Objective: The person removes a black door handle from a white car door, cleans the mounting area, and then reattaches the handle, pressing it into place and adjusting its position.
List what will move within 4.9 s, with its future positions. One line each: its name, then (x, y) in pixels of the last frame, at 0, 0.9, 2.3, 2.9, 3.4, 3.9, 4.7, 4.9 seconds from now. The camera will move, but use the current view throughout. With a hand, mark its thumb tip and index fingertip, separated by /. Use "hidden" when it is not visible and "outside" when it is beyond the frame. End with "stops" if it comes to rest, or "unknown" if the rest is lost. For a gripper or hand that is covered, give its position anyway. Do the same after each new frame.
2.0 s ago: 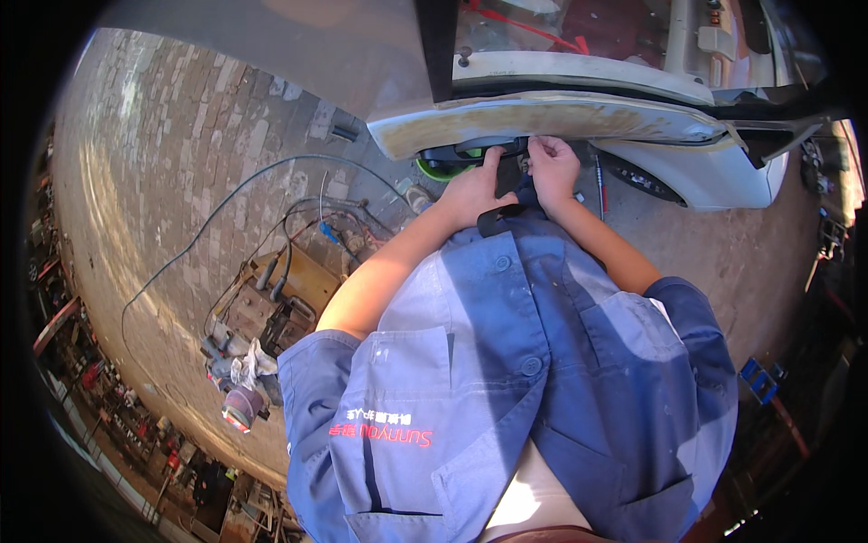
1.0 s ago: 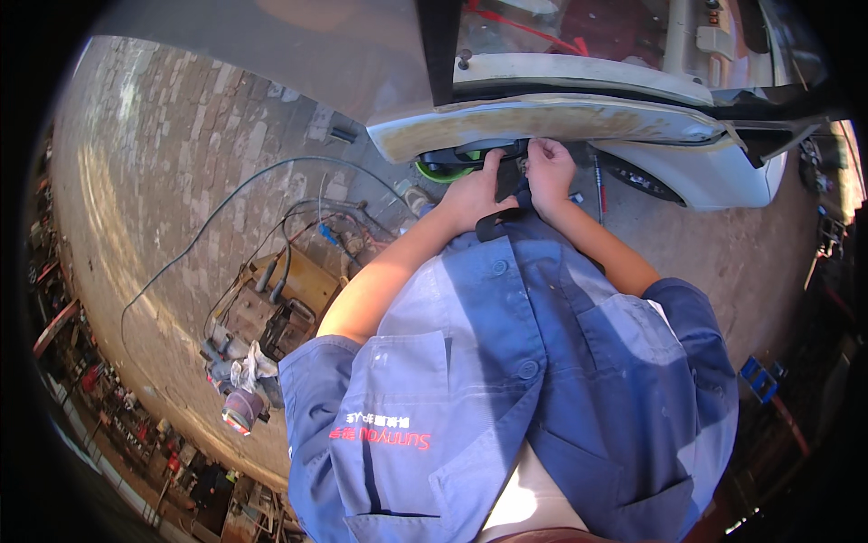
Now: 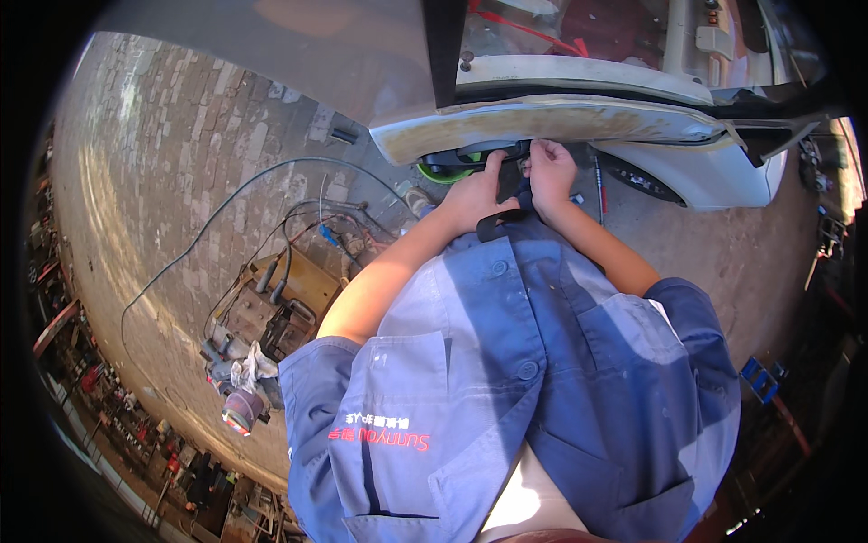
left hand: (515, 206)/(500, 156) (512, 209)/(500, 160) (500, 206)/(481, 161) (507, 208)/(488, 163) stops
right hand: (532, 140)/(529, 144) (536, 143)/(534, 146) (541, 156)/(533, 144) stops

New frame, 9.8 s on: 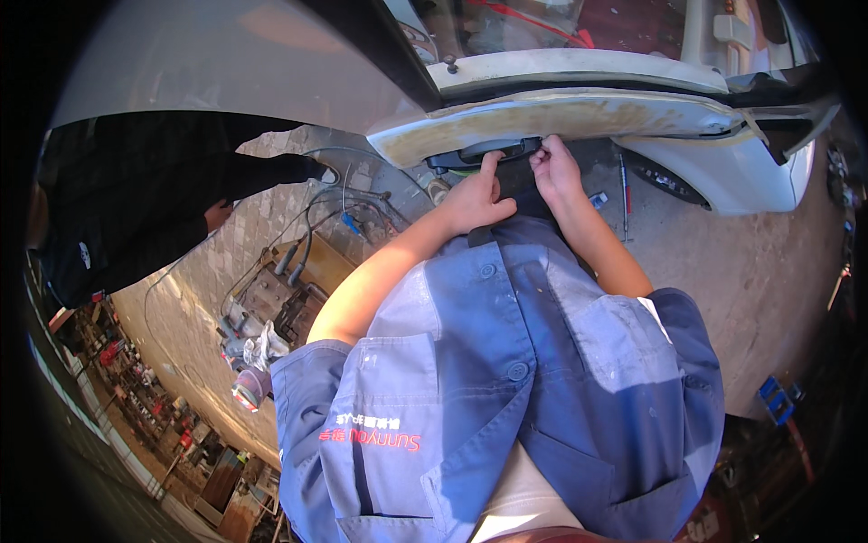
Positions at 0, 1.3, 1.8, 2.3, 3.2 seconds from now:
right hand: (541, 137)/(544, 139) (546, 141)/(545, 141) (551, 142)/(550, 143) (559, 143)/(557, 144) (558, 142)/(556, 145)

